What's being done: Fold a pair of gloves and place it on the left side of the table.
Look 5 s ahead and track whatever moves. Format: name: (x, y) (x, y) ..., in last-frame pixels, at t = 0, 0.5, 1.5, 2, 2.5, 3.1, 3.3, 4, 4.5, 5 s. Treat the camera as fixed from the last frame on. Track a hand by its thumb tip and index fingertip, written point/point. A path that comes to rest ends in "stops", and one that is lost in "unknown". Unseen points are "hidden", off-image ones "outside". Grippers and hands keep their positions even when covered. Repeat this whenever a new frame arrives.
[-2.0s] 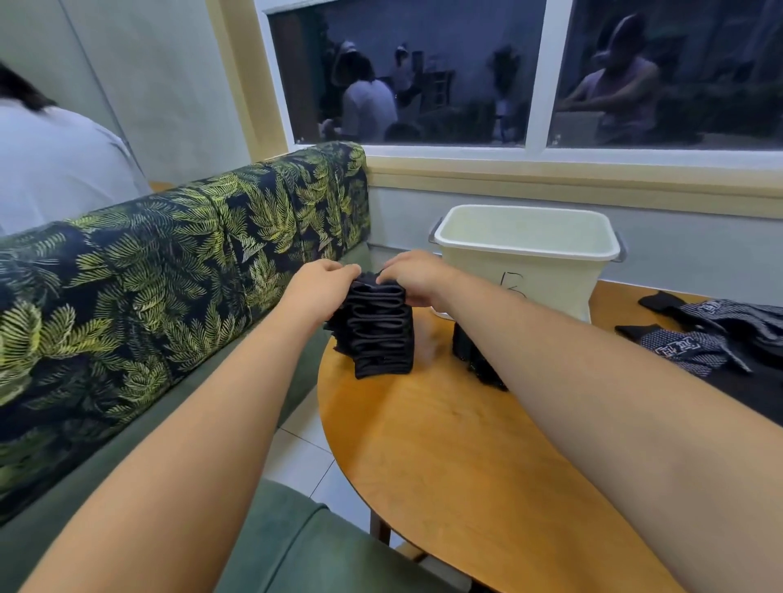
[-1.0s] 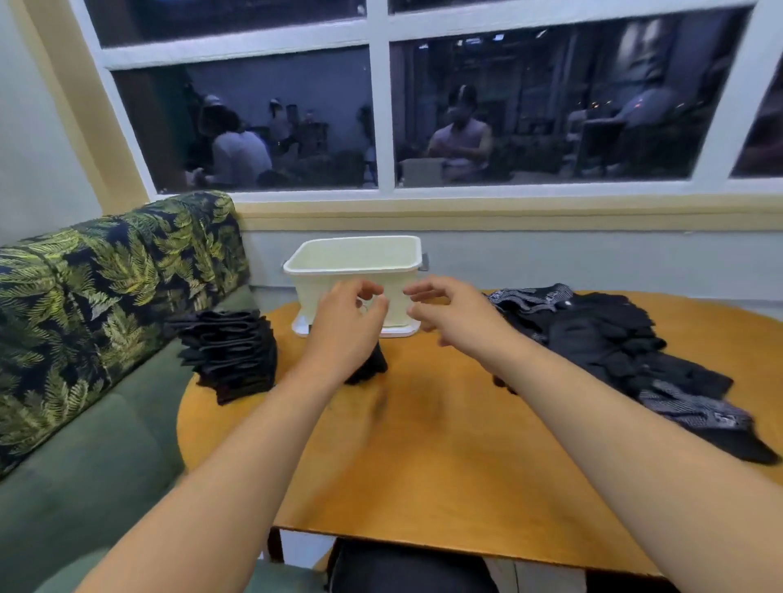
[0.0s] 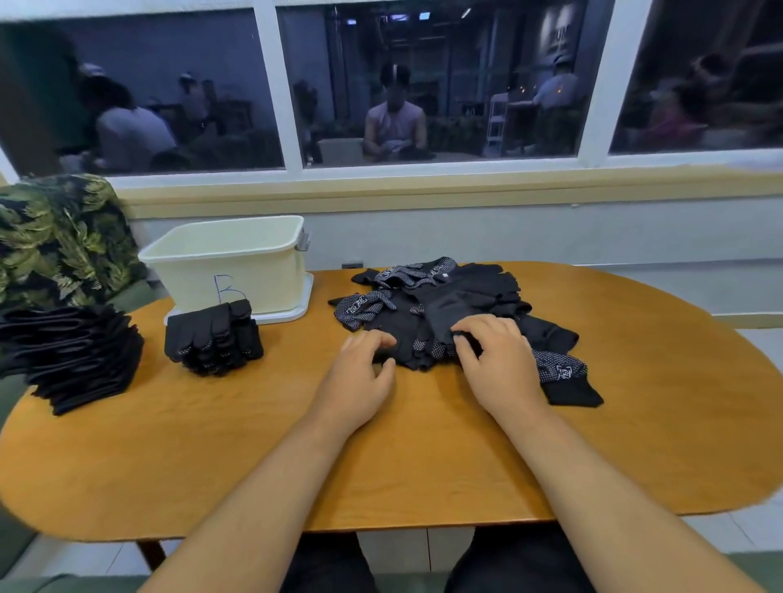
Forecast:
black fingerless glove: (450, 314) (416, 375) (417, 419) (419, 421) (410, 428) (361, 414) (365, 415) (354, 470) stops
black fingerless glove with white logo: (482, 281) (482, 281) (482, 281) (484, 279) (457, 260) (403, 276) (388, 295) (366, 356) (367, 407) (365, 405)
left hand: (391, 359)/(395, 343) (403, 381)/(412, 356) (387, 378)/(388, 366) (393, 385)/(395, 366) (375, 410)/(423, 384) (338, 391)/(354, 372) (356, 411)/(361, 397) (306, 391)/(309, 379) (304, 405)/(309, 390) (342, 357)/(335, 362)
right hand: (461, 337)/(453, 331) (444, 376)/(434, 373) (464, 361)/(449, 362) (456, 300)/(450, 288) (461, 245)/(462, 258) (413, 235)/(406, 237) (396, 271)/(391, 263) (382, 351)/(379, 340) (407, 446)/(370, 431) (372, 438)/(370, 436)

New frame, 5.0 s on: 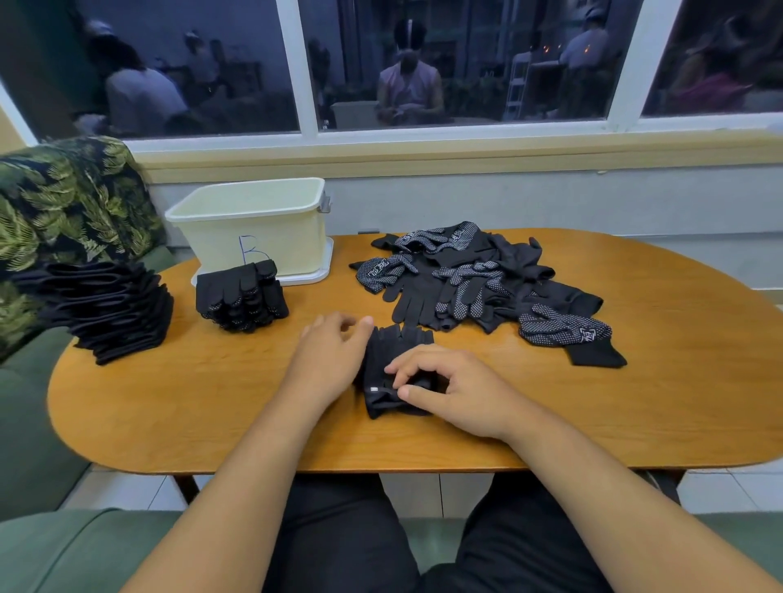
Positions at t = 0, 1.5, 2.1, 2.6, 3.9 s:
black fingerless glove: (387, 411) (387, 411) (387, 411) (387, 411) (406, 389)
left hand: (370, 315)/(361, 321) (381, 385)/(351, 351) (345, 385)/(373, 357) (396, 346)/(347, 374) (395, 331)/(367, 340)
right hand: (401, 391)/(399, 389) (409, 374)/(397, 370) (411, 355)/(403, 373) (398, 386)/(396, 372) (395, 383)/(409, 337)

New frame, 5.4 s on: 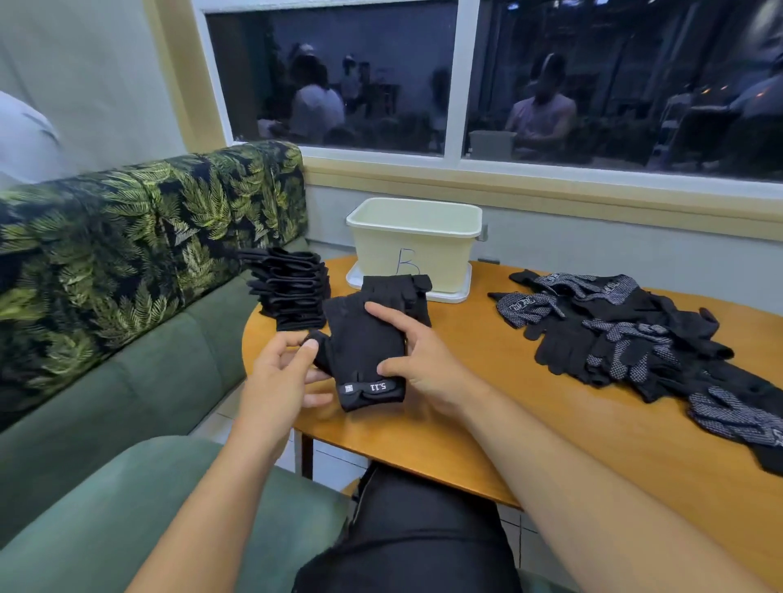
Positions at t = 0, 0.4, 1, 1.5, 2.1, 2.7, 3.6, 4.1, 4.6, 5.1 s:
black fingerless glove: (365, 362) (310, 379) (305, 378) (302, 368) stops
black fingerless glove with white logo: (363, 342) (310, 365) (306, 362) (302, 354) stops
black glove with white grip dots: (526, 307) (526, 307) (526, 307) (526, 307) (526, 307) (526, 307) (536, 305) (516, 325) (552, 394) (542, 380)
left hand: (309, 340)/(317, 340) (265, 355)/(272, 364) (255, 377)/(270, 377) (336, 350)/(332, 330) (351, 356)/(342, 334) (484, 367)/(474, 355) (517, 309)/(528, 288) (511, 322)/(499, 328) (564, 368)/(564, 353) (516, 358)/(521, 359)
right hand: (380, 374)/(366, 308) (320, 368)/(315, 333) (317, 392)/(307, 379) (350, 399)/(346, 360) (403, 393)/(396, 370) (549, 383)/(539, 362) (623, 351)/(613, 333) (624, 352)/(616, 333) (559, 383)/(567, 322) (575, 377)/(589, 336)

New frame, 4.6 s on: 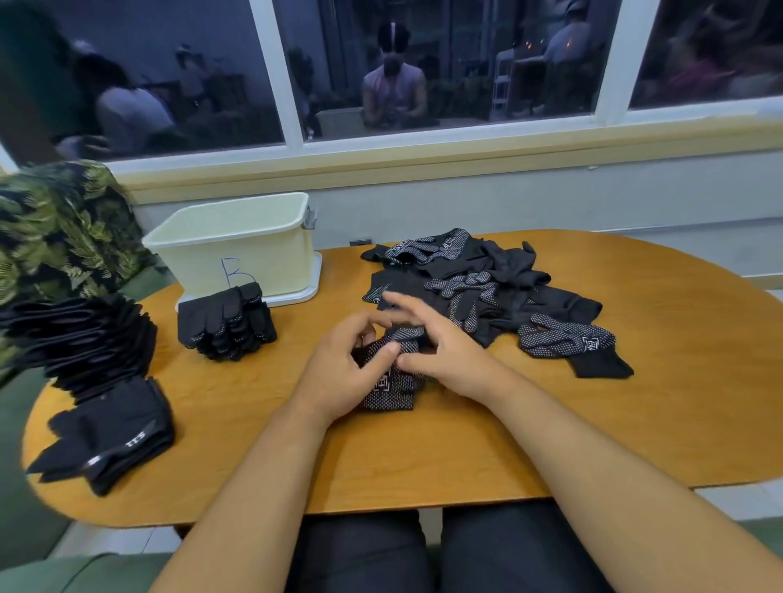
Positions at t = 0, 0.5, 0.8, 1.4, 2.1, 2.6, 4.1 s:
black glove with white grip dots: (391, 373) (389, 361) (382, 353) (398, 349) (402, 375) (408, 403) (414, 436)
black glove with white grip dots: (573, 344) (573, 344) (573, 344) (573, 344) (573, 344) (565, 347) (469, 343)
left hand: (393, 344)/(390, 329) (359, 345)/(364, 344) (347, 347)/(346, 332) (377, 359)/(386, 348) (375, 382)/(395, 359) (399, 414)/(404, 392) (427, 456)/(432, 395)
right hand: (393, 361)/(387, 296) (411, 348)/(416, 303) (429, 338)/(435, 294) (427, 342)/(420, 340) (524, 343)/(512, 320) (573, 375)/(575, 365) (465, 227)/(489, 242)

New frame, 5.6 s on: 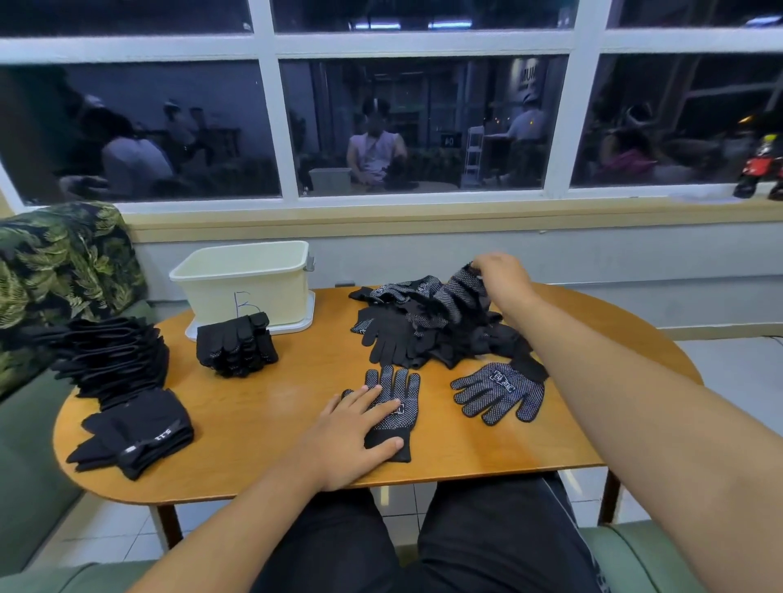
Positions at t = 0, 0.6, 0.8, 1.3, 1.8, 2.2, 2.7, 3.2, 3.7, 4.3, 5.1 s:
black glove with white grip dots: (460, 293) (494, 378) (494, 378) (482, 371) (403, 312) (390, 320) (391, 398) (390, 397) (391, 404) stops
left hand: (400, 436)/(399, 395) (400, 437)/(399, 396) (400, 437)/(398, 395) (404, 445)/(400, 396) (394, 428)/(388, 400) (373, 417)/(366, 413) (368, 432)/(354, 414) (376, 429)/(350, 387) (376, 430)/(362, 399) (355, 424)/(364, 412) (347, 417)/(361, 403)
right hand: (473, 265)/(473, 276) (508, 352)/(512, 356) (472, 363)/(471, 358) (454, 353)/(477, 349) (409, 265)/(410, 267) (396, 284)/(393, 285) (410, 424)/(391, 406) (396, 405)/(384, 395) (400, 421)/(385, 423) (397, 430)/(387, 428) (385, 448)/(378, 426)

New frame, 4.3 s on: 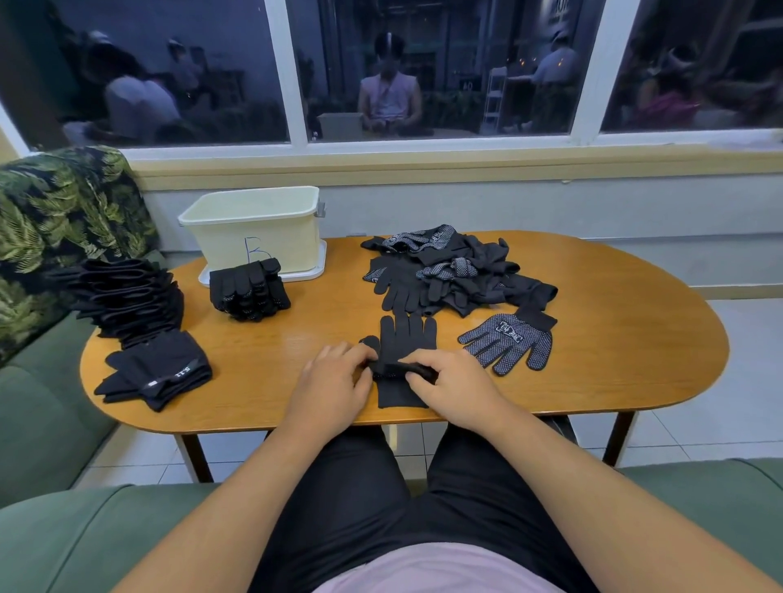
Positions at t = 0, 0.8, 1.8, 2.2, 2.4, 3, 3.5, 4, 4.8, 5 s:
black glove with white grip dots: (400, 395) (400, 395) (400, 395) (404, 373) (405, 371) (405, 374) (405, 374) (405, 374) (408, 371) (408, 366)
left hand: (368, 367)/(377, 356) (360, 360)/(374, 347) (396, 385)/(388, 374) (383, 395)/(386, 371) (385, 397)/(388, 373) (392, 382)/(390, 386) (385, 380)/(385, 374) (395, 383)/(392, 367) (398, 400)/(395, 393) (394, 389)/(393, 387)
right hand: (410, 373)/(399, 371) (397, 389)/(391, 369) (412, 341)/(406, 322) (420, 397)/(412, 388) (419, 388)/(414, 386) (402, 362)/(391, 352) (423, 349)/(416, 333) (438, 369)/(419, 369) (445, 374)/(430, 374) (422, 401)/(405, 373)

